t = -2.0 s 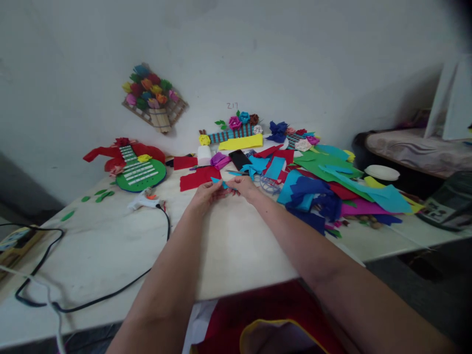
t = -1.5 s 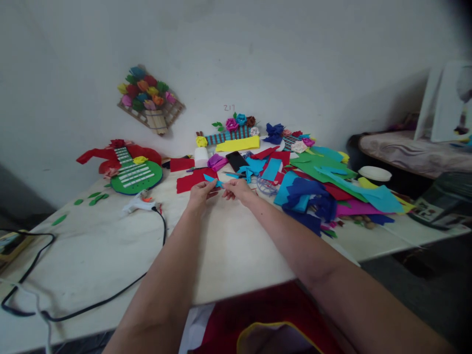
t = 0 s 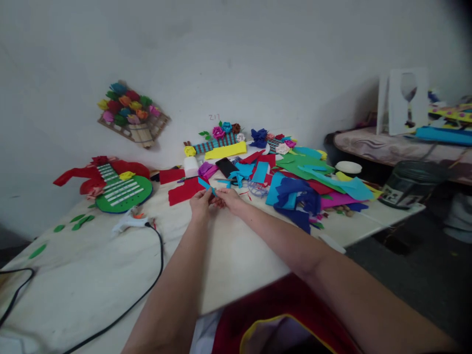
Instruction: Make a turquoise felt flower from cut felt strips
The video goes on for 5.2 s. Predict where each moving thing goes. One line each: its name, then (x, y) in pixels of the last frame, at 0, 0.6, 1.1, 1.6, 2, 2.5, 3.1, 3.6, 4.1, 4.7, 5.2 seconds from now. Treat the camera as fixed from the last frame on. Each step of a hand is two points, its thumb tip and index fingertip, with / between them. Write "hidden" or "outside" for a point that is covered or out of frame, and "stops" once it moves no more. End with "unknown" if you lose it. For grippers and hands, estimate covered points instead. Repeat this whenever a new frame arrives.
bunch of turquoise felt strips: (206, 185) (206, 191) (210, 192) (209, 190) (208, 191) (207, 189) (205, 189) (204, 189) (216, 193) stops
turquoise felt strip: (237, 180) (228, 189) (225, 188) (219, 185) (214, 183) (207, 185) hidden hidden hidden hidden hidden
right hand: (212, 191)/(214, 196) (236, 184)/(234, 182) (227, 194)/(229, 192) unknown

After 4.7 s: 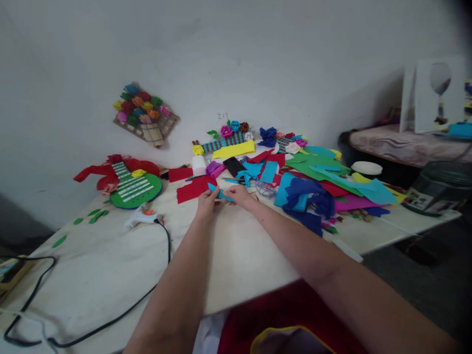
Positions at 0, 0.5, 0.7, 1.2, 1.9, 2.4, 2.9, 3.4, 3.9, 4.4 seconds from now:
right hand: (221, 193)/(226, 198) (220, 190)/(224, 195) (222, 188)/(223, 193) (225, 189)/(225, 191) (226, 190)/(226, 192) (225, 191)/(226, 191) (225, 190)/(226, 192) (224, 187)/(226, 192) (221, 190)/(226, 197) (223, 189)/(220, 187)

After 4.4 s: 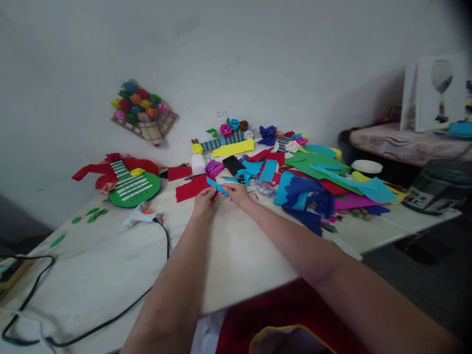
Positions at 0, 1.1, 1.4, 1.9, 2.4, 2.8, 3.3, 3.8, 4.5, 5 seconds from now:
turquoise felt strip: (243, 174) (243, 174) (244, 174) (243, 176) (220, 184) (221, 187) (225, 196) (220, 194) (220, 188) (219, 184)
right hand: (222, 188)/(219, 186) (236, 179)/(235, 178) (242, 180)/(250, 175) (247, 182)/(247, 184) (230, 189)/(229, 190) (226, 194)/(226, 189) (224, 195)/(224, 194) (225, 191)/(220, 193) (221, 193)/(222, 193) (222, 192)/(227, 187)

